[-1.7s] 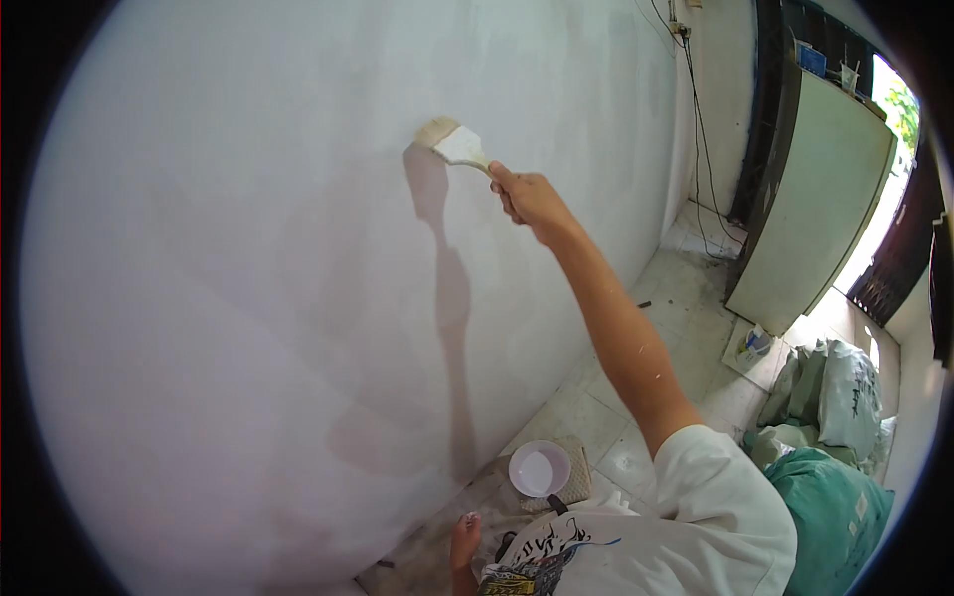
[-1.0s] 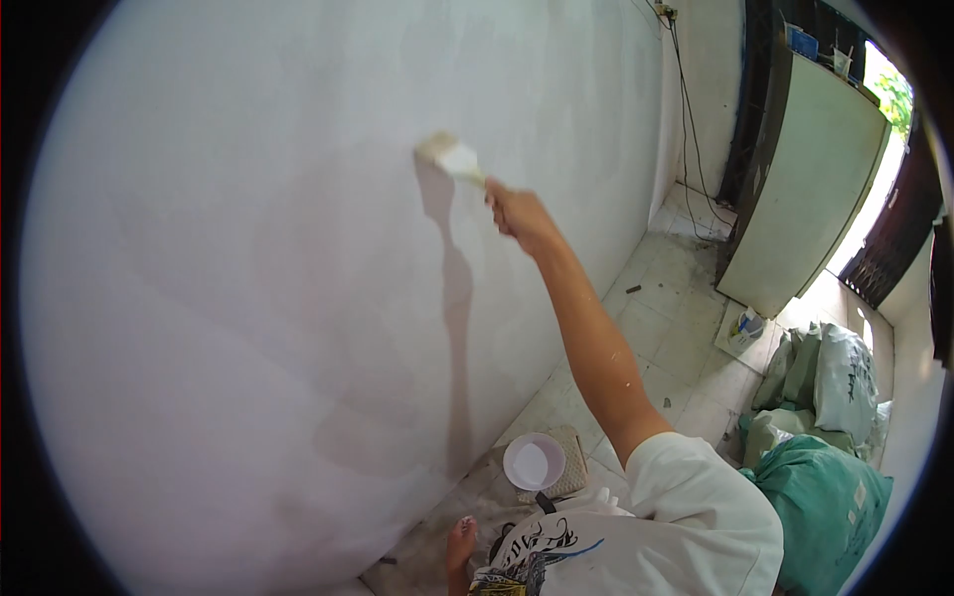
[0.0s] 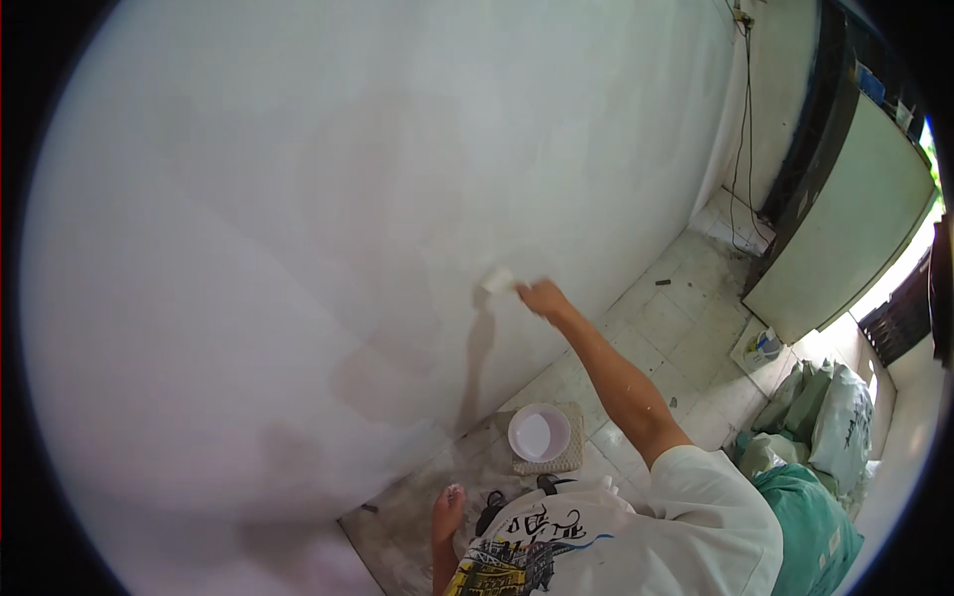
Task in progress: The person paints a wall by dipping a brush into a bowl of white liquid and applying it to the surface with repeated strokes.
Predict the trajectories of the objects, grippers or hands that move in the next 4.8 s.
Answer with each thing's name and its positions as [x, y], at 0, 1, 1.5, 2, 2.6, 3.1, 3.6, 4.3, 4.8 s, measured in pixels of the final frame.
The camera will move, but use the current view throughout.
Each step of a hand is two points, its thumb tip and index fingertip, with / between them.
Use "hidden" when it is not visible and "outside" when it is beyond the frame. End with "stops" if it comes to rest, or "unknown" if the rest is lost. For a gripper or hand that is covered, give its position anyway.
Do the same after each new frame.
wide white paintbrush: [502, 280] [413, 268] [537, 436] [531, 439] [550, 440] [549, 443] [550, 406] [532, 259] [527, 324]
left hand: [460, 490]/[460, 487] [462, 511]/[463, 509] [501, 500]/[497, 502] [516, 494]/[509, 485] [534, 486]/[528, 459] [533, 486]/[528, 473] [534, 483]/[531, 474] [506, 496]/[500, 488] [510, 500]/[504, 493]
right hand: [516, 284]/[526, 300] [442, 295]/[450, 319] [546, 438]/[555, 441] [533, 439]/[541, 443] [558, 461]/[564, 457] [562, 467]/[567, 463] [561, 419]/[567, 424] [548, 264]/[554, 285] [535, 326]/[542, 341]

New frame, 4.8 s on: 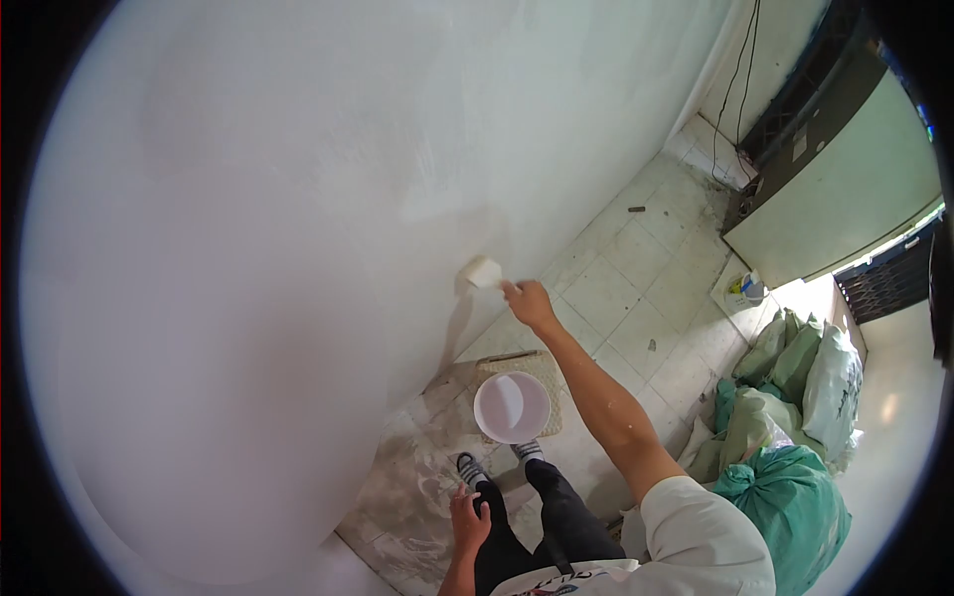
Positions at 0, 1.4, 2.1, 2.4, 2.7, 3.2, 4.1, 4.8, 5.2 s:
wide white paintbrush: [489, 276] [446, 261] [466, 235] [475, 257] [469, 234] [487, 287] [426, 96] [443, 14] [503, 348]
right hand: [501, 279]/[511, 298] [467, 263]/[475, 288] [493, 257]/[491, 280] [494, 279]/[491, 295] [496, 240]/[498, 265] [503, 292]/[507, 307] [484, 168]/[468, 207] [524, 68]/[493, 122] [523, 354]/[529, 360]

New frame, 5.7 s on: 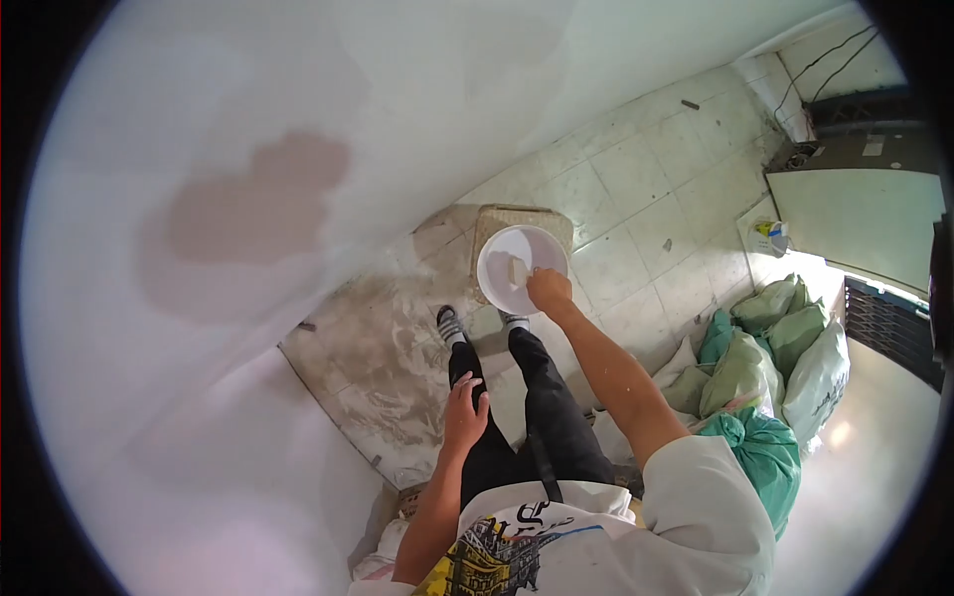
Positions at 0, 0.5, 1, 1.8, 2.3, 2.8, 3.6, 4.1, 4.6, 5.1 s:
wide white paintbrush: [520, 273] [530, 276] [553, 295] [565, 295] outside hidden hidden hidden hidden [473, 101]
left hand: [485, 395]/[478, 383] [456, 401]/[449, 388] [459, 396]/[448, 379] [478, 391]/[467, 374] [467, 388]/[456, 371] [413, 393]/[405, 379] [371, 382]/[366, 369] [363, 371]/[361, 360] [348, 376]/[348, 366] [343, 373]/[343, 364]
right hand: [530, 278]/[537, 281] [545, 303]/[555, 300] [563, 331]/[572, 323] [583, 327]/[582, 321] outside/[491, 13] unknown

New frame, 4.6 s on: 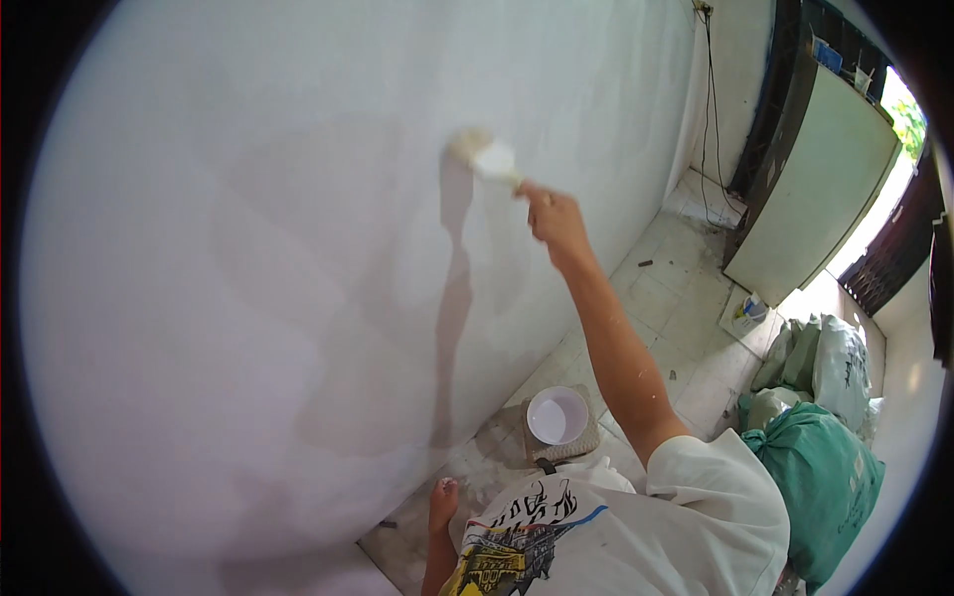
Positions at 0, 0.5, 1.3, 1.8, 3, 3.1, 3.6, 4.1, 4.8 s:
wide white paintbrush: [492, 161] [500, 314] [476, 297] [484, 353] [489, 353] [482, 323] [489, 358] [477, 357] [469, 359]
left hand: [455, 482]/[453, 481] [450, 483]/[448, 482] [444, 498]/[443, 496] [442, 509]/[440, 509] [392, 365]/[364, 343] [392, 367]/[364, 344] [394, 368]/[367, 344] [401, 365]/[371, 344] [393, 391]/[368, 373]
right hand: [531, 186]/[515, 199] [510, 314]/[515, 326] [496, 310]/[497, 323] [496, 358]/[500, 366] [498, 353]/[504, 364] [495, 329]/[499, 339] [499, 364]/[501, 373] [493, 366]/[496, 370] [483, 371]/[484, 377]

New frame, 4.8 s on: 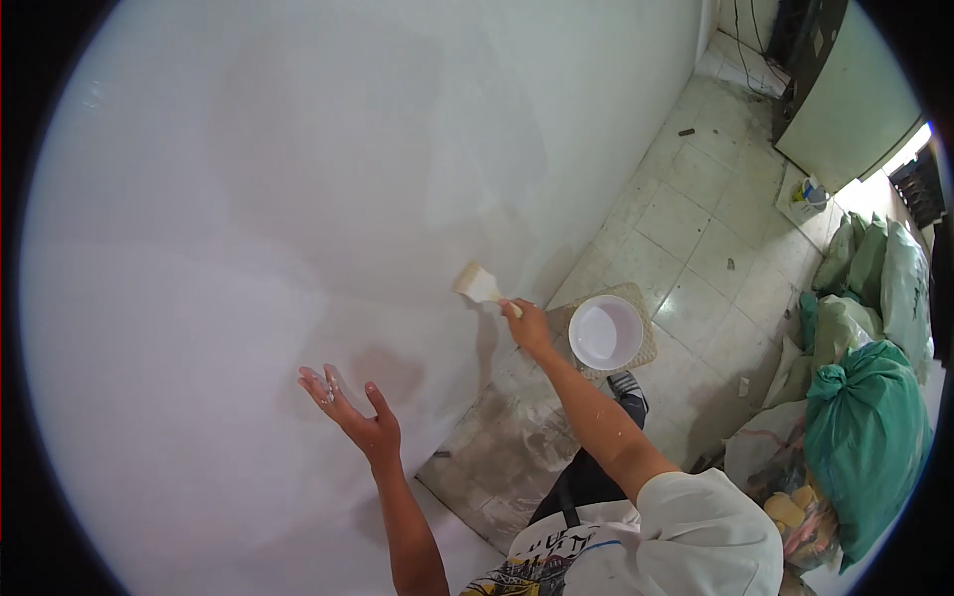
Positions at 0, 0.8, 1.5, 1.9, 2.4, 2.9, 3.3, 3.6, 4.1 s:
wide white paintbrush: [483, 288] [491, 284] [443, 259] [507, 303] [492, 294] [460, 247] [488, 210] [516, 225] [606, 316]
left hand: [366, 384]/[327, 367] [379, 413]/[345, 394] [400, 416]/[373, 396] [409, 419]/[382, 398] [418, 424]/[391, 403] [432, 433]/[407, 415] [437, 430]/[412, 412] [463, 411]/[440, 394] [574, 401]/[563, 381]
right hand: [503, 302]/[506, 307] [503, 293]/[510, 299] [473, 286]/[473, 298] [515, 307]/[526, 314] [506, 304]/[510, 316] [488, 271]/[490, 287] [518, 221]/[521, 244] [538, 240]/[540, 260] [620, 312]/[631, 317]

